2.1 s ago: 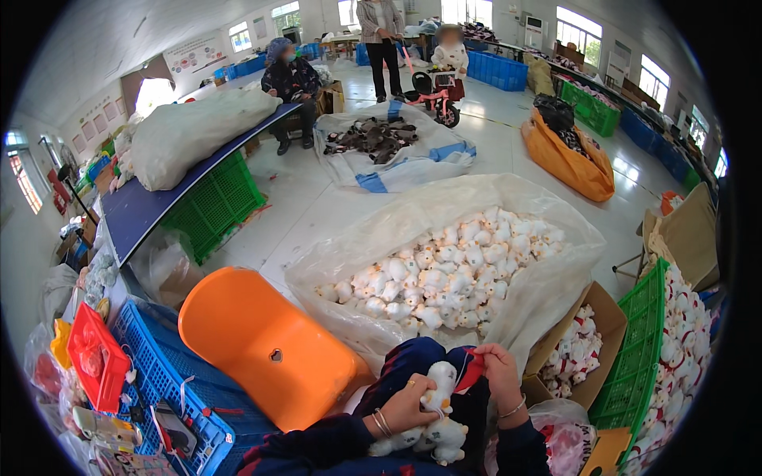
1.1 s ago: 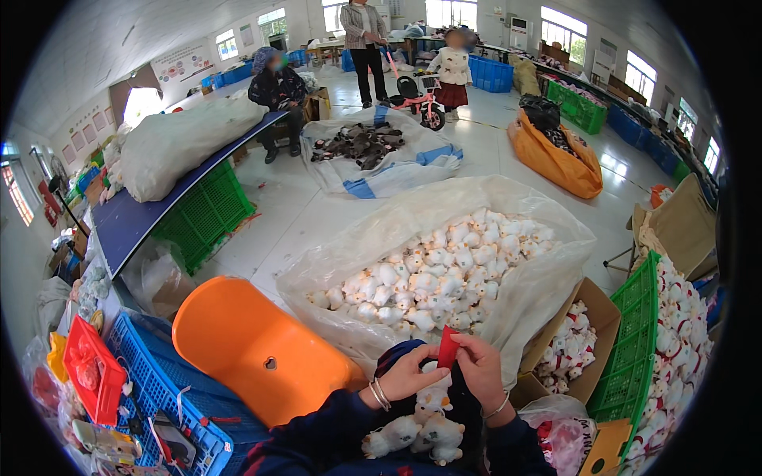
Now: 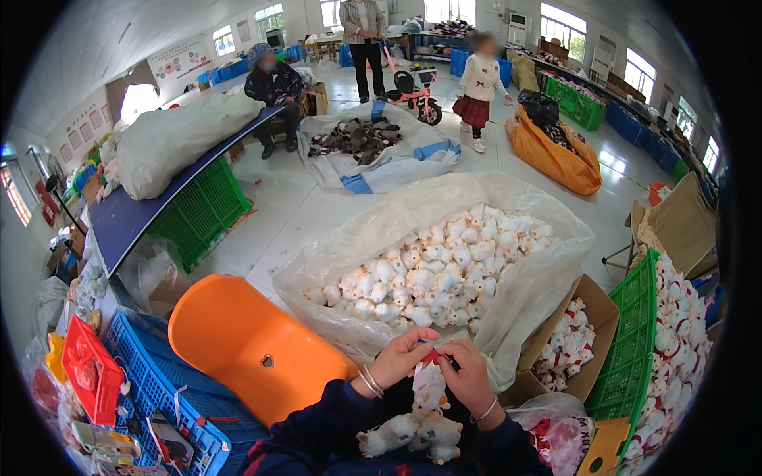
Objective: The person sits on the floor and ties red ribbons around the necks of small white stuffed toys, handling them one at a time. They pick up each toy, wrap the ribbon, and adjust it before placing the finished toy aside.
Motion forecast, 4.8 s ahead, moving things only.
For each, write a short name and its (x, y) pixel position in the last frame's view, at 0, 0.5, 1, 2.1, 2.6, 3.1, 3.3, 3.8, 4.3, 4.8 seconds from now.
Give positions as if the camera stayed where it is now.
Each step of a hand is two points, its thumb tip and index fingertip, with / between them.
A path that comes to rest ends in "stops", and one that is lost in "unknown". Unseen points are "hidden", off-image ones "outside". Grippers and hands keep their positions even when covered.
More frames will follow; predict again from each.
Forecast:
red ribbon scarf with pale ties: (431, 356) (425, 359) (427, 361) (450, 345) (449, 325) (451, 323) (445, 335) (446, 344) (437, 370) (434, 380)
left hand: (430, 345)/(437, 336) (420, 346)/(423, 338) (429, 366)/(430, 356) (428, 336)/(430, 331) (446, 348)/(437, 337) (427, 327)/(437, 321) (435, 328)/(445, 322) (434, 340)/(435, 340) (422, 378)/(430, 371) (413, 390)/(426, 385)
right hand: (440, 359)/(441, 351) (439, 365)/(440, 359) (434, 368)/(436, 363) (459, 335)/(448, 341) (449, 349)/(438, 329) (455, 349)/(461, 339) (458, 353)/(479, 330) (463, 346)/(460, 341) (450, 380)/(448, 373) (446, 393)/(444, 386)

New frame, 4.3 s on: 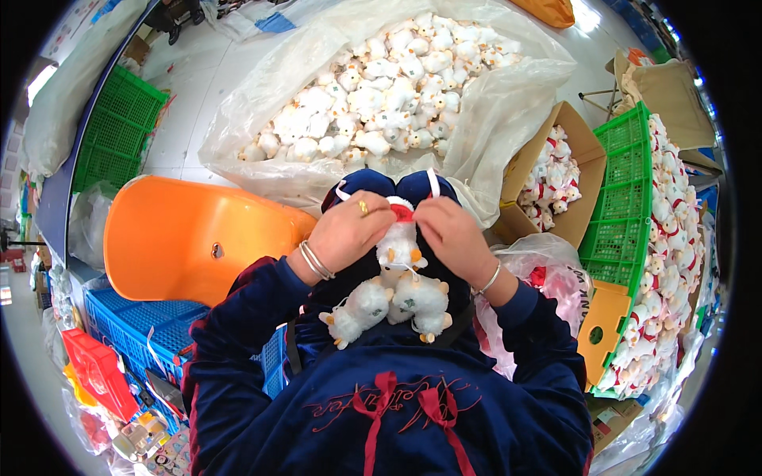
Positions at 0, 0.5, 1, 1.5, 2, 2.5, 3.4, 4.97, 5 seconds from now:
small white plush alpaca: (399, 236) (399, 235) (398, 236) (399, 216) (402, 215) (400, 216) (396, 208) (371, 209) (373, 208)
red ribbon scarf with pale ties: (401, 213) (401, 226) (397, 227) (420, 216) (421, 213) (380, 217) (390, 192) (366, 182) (367, 180)
left hand: (385, 225)/(392, 216) (377, 243)/(392, 234) (381, 265)/(395, 234) (391, 225)/(378, 224) (394, 222)/(375, 220) (396, 223)/(379, 220) (386, 193)/(379, 191) (360, 172)/(361, 173) (359, 170)/(360, 171)
right hand: (422, 224)/(417, 215) (420, 242)/(415, 233) (413, 261)/(408, 236) (404, 233)/(420, 228) (426, 213)/(431, 214) (413, 226)/(416, 221) (400, 193)/(403, 191) (372, 193)/(379, 189) (372, 193)/(379, 189)

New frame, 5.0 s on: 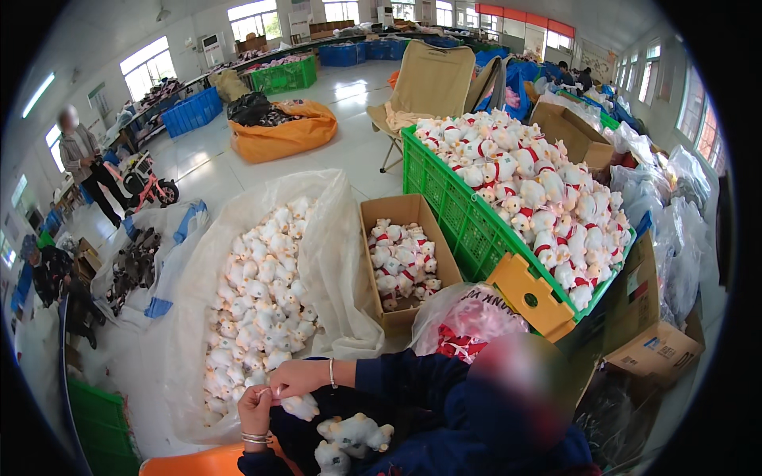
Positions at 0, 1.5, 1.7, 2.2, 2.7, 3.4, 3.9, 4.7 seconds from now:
small white plush alpaca: (298, 403) (316, 402) (316, 403) (315, 406) (317, 407) (309, 400) stops
red ribbon scarf with pale ties: (276, 392) (296, 390) (295, 392) (295, 394) (296, 390) (298, 385) (300, 389) (295, 392)
left hand: (267, 389)/(269, 389) (301, 394)/(295, 392) (301, 393)/(296, 392) (302, 395)/(298, 388) (306, 396)/(302, 393) (295, 395)/(295, 391) stops
right hand: (283, 397)/(287, 391) (298, 389)/(296, 389) (296, 392)/(294, 391) (297, 398)/(294, 397) (282, 403)/(286, 399) (287, 364)/(285, 364) (304, 377)/(299, 371) (299, 392)/(298, 385)

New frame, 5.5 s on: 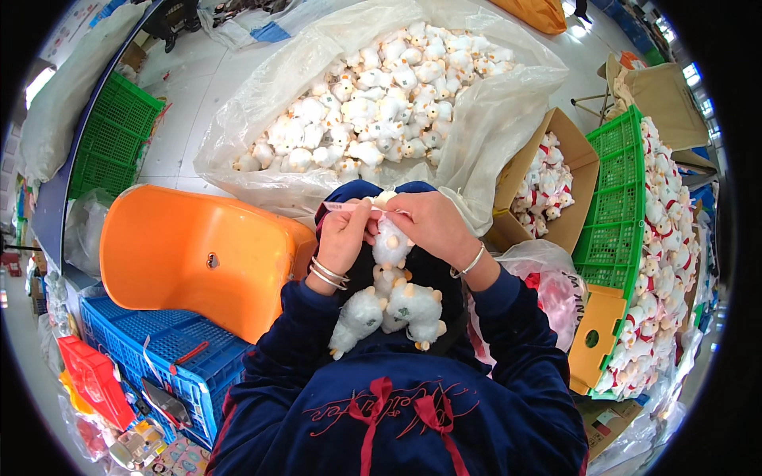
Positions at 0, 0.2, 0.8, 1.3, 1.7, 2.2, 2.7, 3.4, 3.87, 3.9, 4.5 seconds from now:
red ribbon scarf with pale ties: (376, 211) (384, 206) (381, 207) (395, 213) (392, 208) (386, 210) (390, 215) (395, 210) (389, 208) (389, 209) (393, 216)
left hand: (370, 206)/(378, 208) (382, 219)/(381, 199) (389, 219)/(387, 211) (386, 220)/(385, 217) (387, 212)/(381, 211) (384, 213)/(379, 210) (387, 218)/(383, 217) (389, 221)/(387, 219) (387, 212)/(383, 211) (387, 213)/(383, 211) (387, 223)/(382, 221)
right hand: (391, 216)/(392, 213) (395, 215)/(390, 211) (396, 216)/(388, 210) (414, 198)/(422, 221) (411, 205)/(408, 219) (391, 214)/(400, 211) (394, 213)/(393, 210) (407, 212)/(409, 216) (397, 218)/(399, 216) (395, 218)/(398, 215) (407, 212)/(410, 212)

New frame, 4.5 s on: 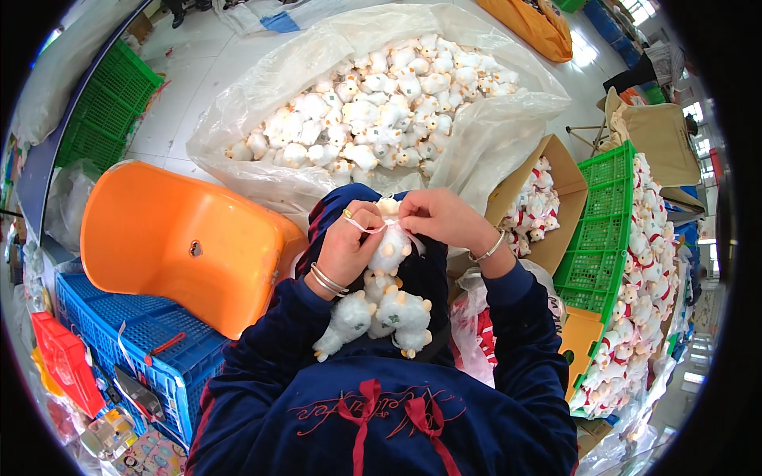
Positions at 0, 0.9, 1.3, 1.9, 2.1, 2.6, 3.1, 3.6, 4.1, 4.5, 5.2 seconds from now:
red ribbon scarf with pale ties: (389, 223) (383, 230) (376, 229) (393, 232) (392, 233) (386, 215) (380, 222) (378, 223) (375, 228) (382, 225) (391, 224)
left hand: (383, 229)/(378, 226) (381, 237)/(379, 231) (367, 238)/(366, 232) (385, 244)/(393, 239) (389, 243)/(394, 239) (383, 208)/(392, 191) (379, 201)/(387, 192) (363, 203)/(371, 197) (330, 196)/(344, 190) (375, 235)/(374, 233) (384, 230)/(376, 230)
right hand: (404, 221)/(406, 221) (416, 189)/(410, 211) (392, 216)/(402, 218) (392, 231)/(393, 224) (394, 234)/(394, 226) (392, 230)/(391, 225) (397, 225)/(390, 221) (397, 224)/(390, 220) (398, 225)/(392, 221) (398, 226)/(392, 221) (404, 230)/(405, 229)

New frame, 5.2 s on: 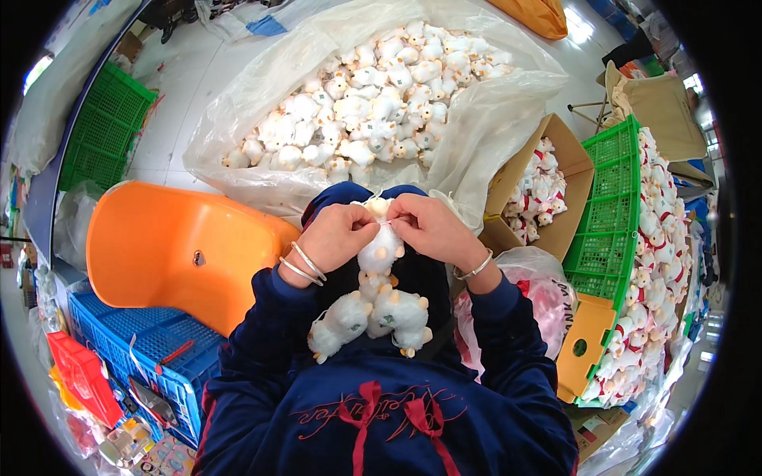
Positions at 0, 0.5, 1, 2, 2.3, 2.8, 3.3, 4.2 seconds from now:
small white plush alpaca: (380, 239) (368, 244) (364, 245) (367, 240) (370, 241) stops
red ribbon scarf with pale ties: (382, 221) hidden hidden (363, 217) (366, 217) stops
left hand: (375, 228)/(369, 228) (368, 217)/(366, 231) (356, 216)/(358, 218) (358, 219)/(361, 223) (362, 222)/(366, 222) stops
right hand: (395, 227)/(398, 225) (377, 230)/(372, 220) (362, 224)/(364, 217) (369, 217)/(375, 217) (370, 219)/(375, 222) (370, 218)/(377, 219) (368, 218)/(378, 217) (383, 222)/(389, 225)

